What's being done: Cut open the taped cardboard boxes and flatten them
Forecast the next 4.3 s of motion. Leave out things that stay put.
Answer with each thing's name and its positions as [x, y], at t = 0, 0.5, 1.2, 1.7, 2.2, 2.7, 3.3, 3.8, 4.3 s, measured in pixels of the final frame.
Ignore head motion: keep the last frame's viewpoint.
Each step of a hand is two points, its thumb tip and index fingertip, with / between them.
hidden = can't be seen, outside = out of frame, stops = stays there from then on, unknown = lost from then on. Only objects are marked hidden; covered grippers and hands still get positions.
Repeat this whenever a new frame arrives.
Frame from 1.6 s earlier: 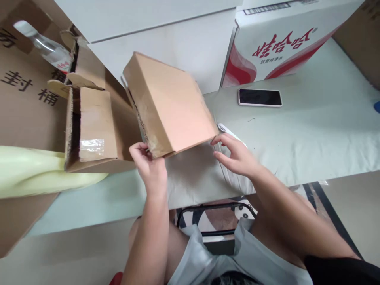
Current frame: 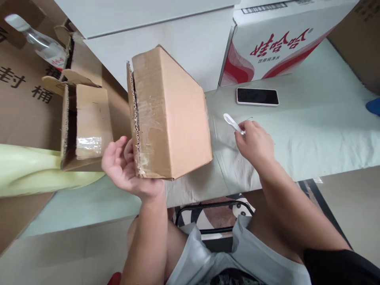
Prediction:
white utility knife: [237, 127] [293, 131] [268, 191] [261, 214] [267, 204] [261, 204] [248, 199] [251, 202] hidden
left hand: [141, 172]/[116, 144] [160, 157]/[126, 138] [169, 164]/[152, 146] [164, 157]/[150, 144] [161, 158]/[148, 145] [162, 159]/[148, 145] [153, 154]/[142, 143] [153, 154]/[141, 143] [150, 150]/[138, 141]
right hand: [237, 133]/[237, 132] [271, 128]/[272, 134] [236, 181]/[245, 191] [224, 196]/[232, 211] [231, 187]/[239, 198] [226, 188]/[232, 203] [217, 183]/[222, 190] [216, 185]/[222, 193] unknown

